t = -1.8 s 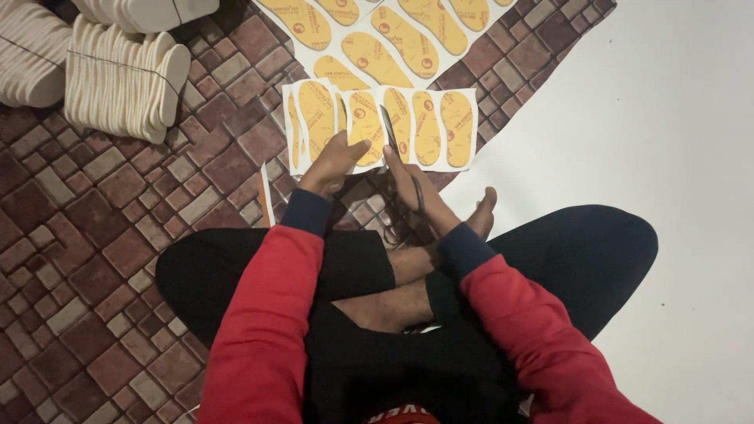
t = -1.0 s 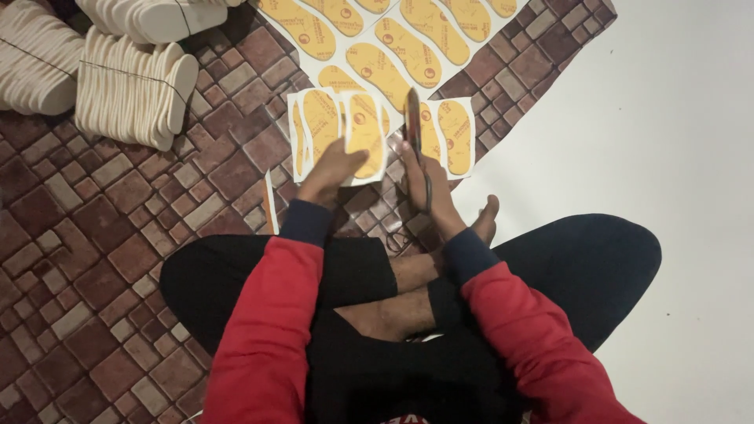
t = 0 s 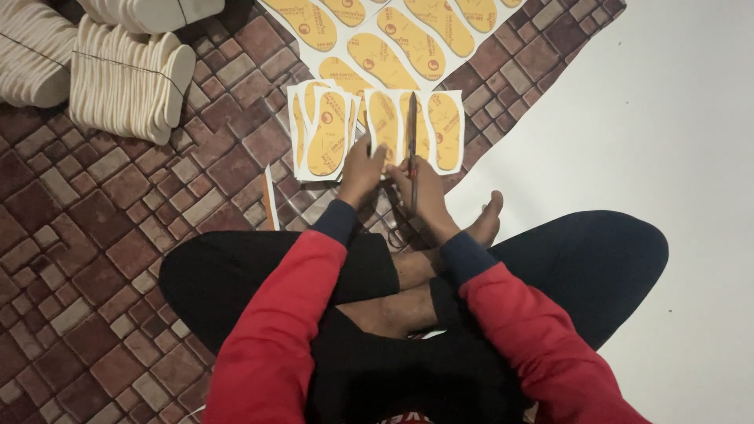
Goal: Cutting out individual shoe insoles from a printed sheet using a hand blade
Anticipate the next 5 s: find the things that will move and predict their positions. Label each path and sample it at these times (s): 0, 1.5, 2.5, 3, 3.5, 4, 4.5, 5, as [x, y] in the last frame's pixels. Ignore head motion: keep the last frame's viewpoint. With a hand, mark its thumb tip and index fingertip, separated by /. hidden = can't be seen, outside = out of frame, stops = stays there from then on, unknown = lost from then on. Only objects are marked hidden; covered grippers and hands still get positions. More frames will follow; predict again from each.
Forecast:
large metal scissors: [412, 158] [396, 167] [400, 154] [400, 154] [402, 150] [410, 144] [414, 141] [423, 136]
short sheet of yellow insoles: [413, 131] [381, 108] [402, 120] [401, 122] [402, 124] [429, 127] [437, 139] [431, 150]
yellow insole on white backing: hidden hidden hidden hidden [367, 131] [374, 138] [380, 144] [356, 140]
left hand: [387, 144]/[373, 134] [363, 122]/[349, 106] [374, 120]/[372, 117] [369, 124]/[366, 121] [374, 124]/[372, 122] [383, 134]/[379, 130] [388, 142]/[387, 138] [371, 143]/[355, 136]
right hand: [384, 165]/[398, 170] [379, 169]/[386, 206] [393, 152]/[383, 189] [394, 151]/[388, 192] [391, 152]/[386, 196] [395, 144]/[395, 185] [395, 144]/[398, 179] [406, 140]/[408, 173]

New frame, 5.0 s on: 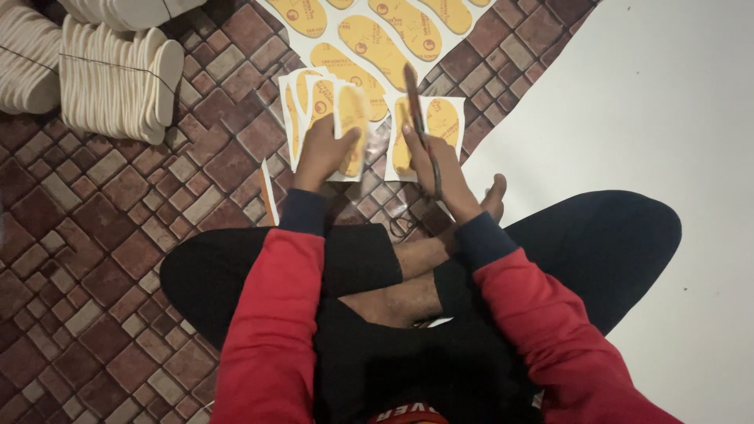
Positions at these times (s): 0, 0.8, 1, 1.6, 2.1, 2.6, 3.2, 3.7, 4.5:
large metal scissors: [418, 121] [422, 121] [416, 126] [381, 152] [393, 145] [394, 139] [393, 141] [391, 139] [397, 136]
short sheet of yellow insoles: [426, 137] [403, 110] [393, 110] [340, 82] [354, 92] [363, 94] [365, 98] [370, 101] [391, 107]
left hand: [366, 132]/[350, 125] [401, 127]/[389, 109] [392, 128]/[369, 108] [346, 103]/[313, 84] [357, 109]/[327, 84] [360, 118]/[318, 100] [365, 112]/[317, 91] [368, 123]/[341, 89] [372, 129]/[362, 95]
right hand: [400, 127]/[405, 161] [391, 133]/[397, 149] [385, 139]/[393, 144] [360, 166]/[360, 183] [382, 151]/[382, 190] [376, 157]/[374, 185] [374, 154]/[373, 178] [373, 141]/[370, 171] [383, 137]/[381, 182]

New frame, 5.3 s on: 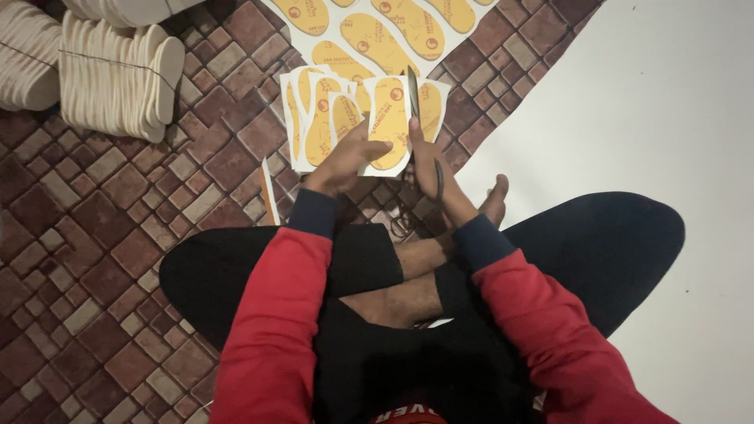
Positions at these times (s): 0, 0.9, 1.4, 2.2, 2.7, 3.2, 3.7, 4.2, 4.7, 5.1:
large metal scissors: [417, 120] [422, 133] [426, 140] [402, 139] [426, 117] [423, 99] [414, 110] [411, 124] [378, 135] [379, 92]
short sheet of yellow insoles: [430, 113] [404, 131] [402, 125] [383, 130] [375, 134] hidden hidden hidden hidden hidden
stack of cut yellow insoles: [316, 118] [324, 113] [341, 122] [351, 125] [361, 119] [384, 127] [382, 141] [366, 143] [260, 132] [234, 135]
yellow insole on white backing: [389, 124] [363, 146] [370, 154] hidden hidden hidden hidden hidden hidden hidden
left hand: [392, 144]/[392, 110] [363, 135]/[290, 108] [368, 143]/[300, 111] [393, 121]/[351, 124] [381, 128]/[336, 112] [395, 177]/[369, 116] [394, 173]/[373, 102] [403, 136]/[382, 119] [283, 111]/[243, 127] [263, 123]/[221, 103]
right hand: [404, 119]/[390, 157] [396, 157]/[422, 144] [392, 153]/[411, 157] [365, 161]/[381, 155] [385, 134]/[397, 126] [378, 163]/[398, 105] [378, 169]/[395, 109] [367, 138]/[373, 124] [355, 158]/[363, 139] [370, 117]/[386, 98]

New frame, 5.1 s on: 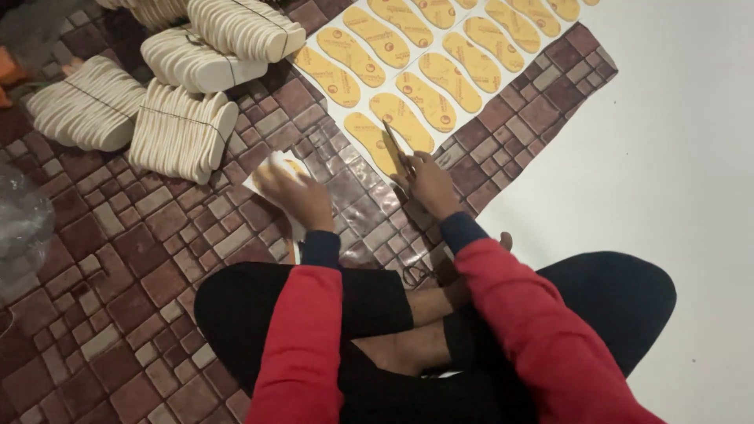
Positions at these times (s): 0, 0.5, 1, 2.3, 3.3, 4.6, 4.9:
large metal scissors: [399, 155] [392, 160] [395, 159] [522, 114] [571, 74] [415, 212] [413, 205]
stack of cut yellow insoles: [278, 183] [294, 186] stops
long strip of yellow insoles: [471, 64] [473, 62] [473, 68] [445, 142] [465, 129] [508, 134] [505, 132]
yellow insole on white backing: hidden hidden hidden [275, 183] [279, 201] stops
left hand: [299, 175]/[269, 156] [371, 179]/[362, 175] [371, 169]/[371, 173] [342, 194]/[319, 171] [346, 182]/[342, 169] [383, 163]/[378, 157] [382, 163]/[377, 157]
right hand: [390, 176]/[404, 161] [397, 180]/[406, 166] [404, 181]/[408, 171] [518, 134]/[528, 128] [559, 106]/[582, 90] [408, 208]/[402, 234] [414, 199]/[394, 226]

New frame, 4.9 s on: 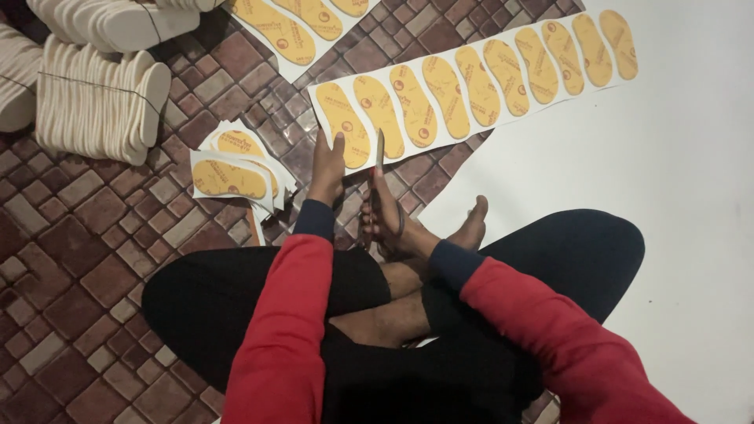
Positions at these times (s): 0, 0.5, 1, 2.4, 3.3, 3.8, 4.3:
large metal scissors: [379, 174] [381, 181] [381, 177] [375, 154] [371, 142] [380, 133] [385, 141]
long strip of yellow insoles: [476, 86] [479, 88] [476, 88] [485, 95] [490, 99] [510, 91] [513, 89]
yellow insole on white backing: hidden hidden hidden [341, 156] [345, 173] [339, 160] [300, 148]
left hand: [342, 129]/[336, 122] [341, 136]/[333, 130] [342, 137]/[333, 131] [353, 145]/[347, 141] [365, 165]/[361, 157] [356, 162]/[344, 151] [347, 174]/[328, 141]
right hand: [380, 168]/[361, 198] [381, 170]/[373, 203] [369, 178]/[373, 213] [344, 154]/[362, 188] [347, 147]/[367, 184] [361, 139]/[376, 166] [383, 167]/[400, 161]

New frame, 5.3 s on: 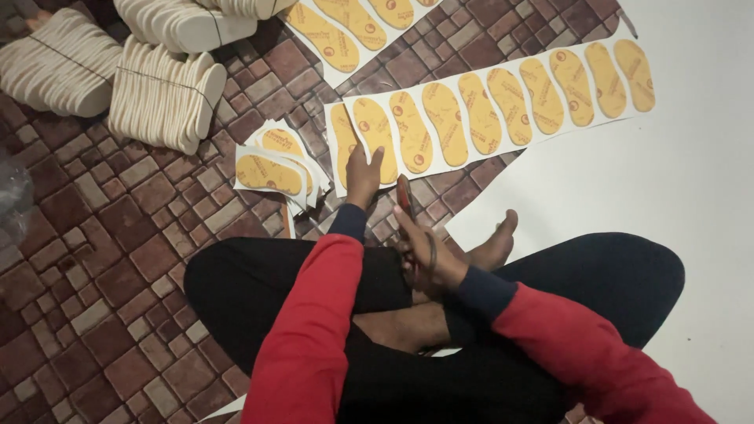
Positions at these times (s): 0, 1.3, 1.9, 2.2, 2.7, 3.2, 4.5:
large metal scissors: [406, 212] [404, 188] [406, 177] [407, 172] [410, 160] [404, 151] [404, 155]
long strip of yellow insoles: [495, 111] [489, 113] [489, 114] [490, 115] [493, 117] [499, 118] [518, 117]
yellow insole on white backing: hidden hidden hidden hidden [378, 152] [376, 157] [372, 167]
left hand: [384, 143]/[371, 139] [377, 145]/[359, 141] [382, 150]/[364, 145] [384, 153]/[364, 146] [388, 155]/[372, 148] [392, 156]/[375, 154] [384, 170]/[373, 154]
right hand: [394, 207]/[401, 238] [386, 187]/[387, 225] [390, 178]/[386, 221] [386, 165]/[382, 210] [391, 157]/[396, 193] [387, 150]/[411, 184] [391, 154]/[413, 188]

